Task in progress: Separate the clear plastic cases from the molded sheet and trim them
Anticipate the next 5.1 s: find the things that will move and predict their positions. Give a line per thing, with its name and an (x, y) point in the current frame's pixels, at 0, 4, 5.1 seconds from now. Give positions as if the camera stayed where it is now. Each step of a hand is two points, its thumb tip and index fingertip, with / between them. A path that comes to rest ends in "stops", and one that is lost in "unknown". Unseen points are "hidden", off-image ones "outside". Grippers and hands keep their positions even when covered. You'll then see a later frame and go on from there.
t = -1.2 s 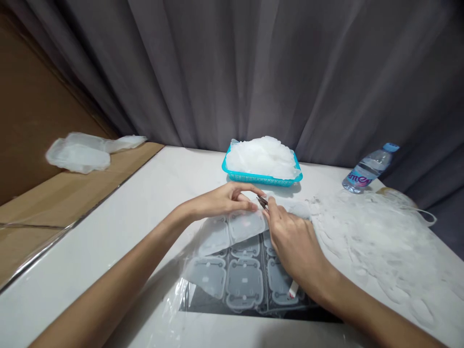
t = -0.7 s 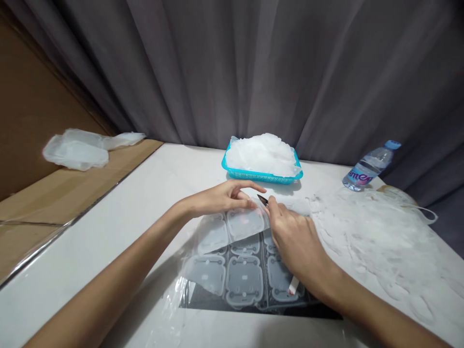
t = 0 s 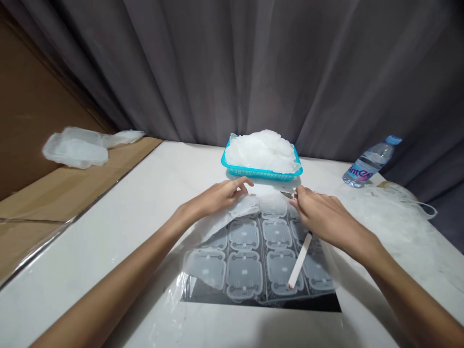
small thread snips: (290, 194) hidden (269, 313)
left hand: (242, 192)/(252, 187) (231, 311)/(250, 293) (230, 313)/(249, 297)

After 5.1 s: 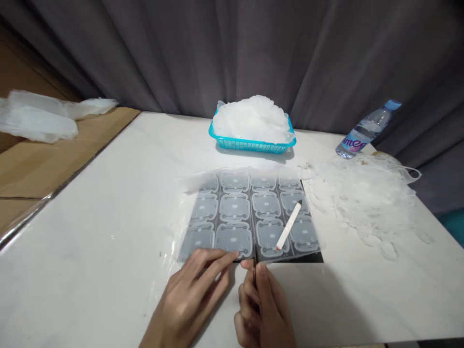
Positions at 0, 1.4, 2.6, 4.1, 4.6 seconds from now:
small thread snips: (256, 268) (254, 257) (254, 251) stops
left hand: (220, 271)/(238, 257) (219, 275)/(235, 262) (219, 280)/(232, 269) (216, 278)/(233, 266) (215, 280)/(231, 271)
right hand: (263, 263)/(242, 267) (257, 249)/(253, 282) (256, 241)/(249, 278) (261, 245)/(252, 280) (258, 239)/(253, 264)

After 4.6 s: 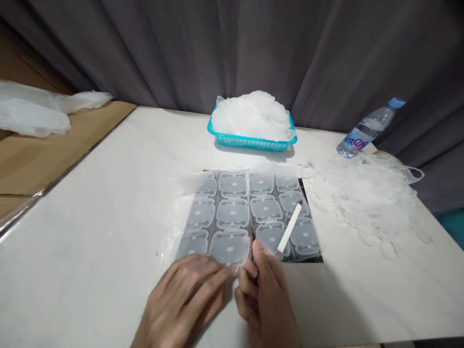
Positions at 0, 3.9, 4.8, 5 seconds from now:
small thread snips: (254, 249) (258, 240) (252, 239) (250, 234)
large clear molded plastic sheet: (241, 222) hidden (222, 226) (221, 228)
right hand: (258, 239)/(252, 264) (263, 234)/(251, 251) (256, 229)/(254, 264) (250, 225)/(253, 256)

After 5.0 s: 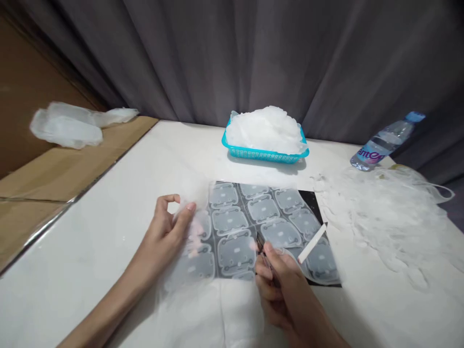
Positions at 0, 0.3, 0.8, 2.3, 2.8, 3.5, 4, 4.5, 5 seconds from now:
small thread snips: (262, 249) (263, 248) (260, 244) (256, 238) (254, 237) (252, 236) (250, 232) (246, 229) (244, 228)
large clear molded plastic sheet: (233, 240) (230, 242) (229, 243) (219, 250) (215, 252) (215, 253) (214, 253) stops
right hand: (263, 240)/(265, 273) (263, 238)/(264, 268) (263, 238)/(266, 269) (254, 229)/(258, 254) (253, 229)/(260, 253) (249, 225)/(257, 252) (246, 221)/(253, 246) (242, 222)/(253, 246) (241, 220)/(251, 244)

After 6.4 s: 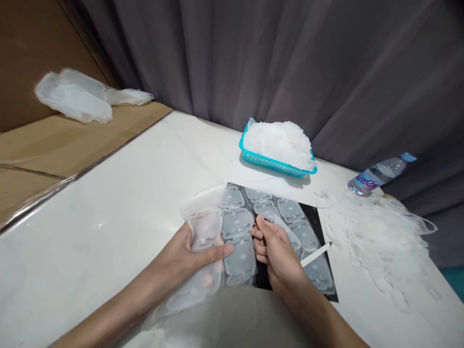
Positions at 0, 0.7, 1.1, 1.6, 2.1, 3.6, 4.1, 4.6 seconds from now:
small thread snips: (257, 221) (253, 214) (250, 207) (246, 202) (243, 197) (271, 255) (350, 200) (405, 207)
left hand: (235, 249)/(225, 231) (235, 252)/(222, 237) (235, 250)/(222, 233) (233, 245)/(220, 230) (232, 244)/(214, 224) unknown
right hand: (256, 210)/(260, 237) (249, 202)/(254, 224) (247, 199)/(253, 220) (242, 195)/(249, 213) (240, 191)/(243, 205) (266, 265)/(274, 266) (345, 207)/(344, 211) (400, 205)/(399, 209)

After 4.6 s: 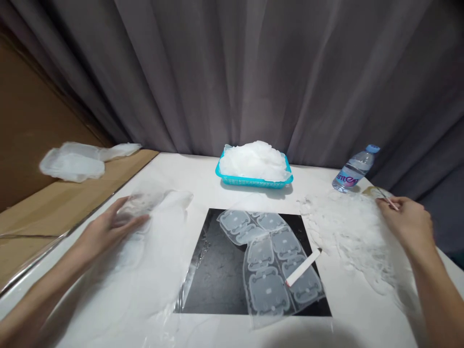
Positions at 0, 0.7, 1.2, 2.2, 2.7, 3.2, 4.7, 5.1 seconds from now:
small thread snips: (387, 200) (306, 203) (297, 213) (292, 219) (295, 222) (292, 222) hidden hidden
large clear molded plastic sheet: hidden (109, 239) (55, 218) (119, 263) stops
bunch of clear plastic offcuts: (72, 164) (72, 164) (63, 165) (44, 166) (74, 160) (143, 221) (150, 215) (150, 215)
long clear plastic strip: (120, 151) (120, 151) (120, 151) (120, 151) (120, 151) (120, 151) (39, 241) (62, 246)
right hand: (381, 199)/(383, 203) (306, 206)/(308, 198) (296, 216)/(296, 211) (292, 220)/(292, 216) (291, 225)/(293, 221) (289, 224)/(290, 219) unknown

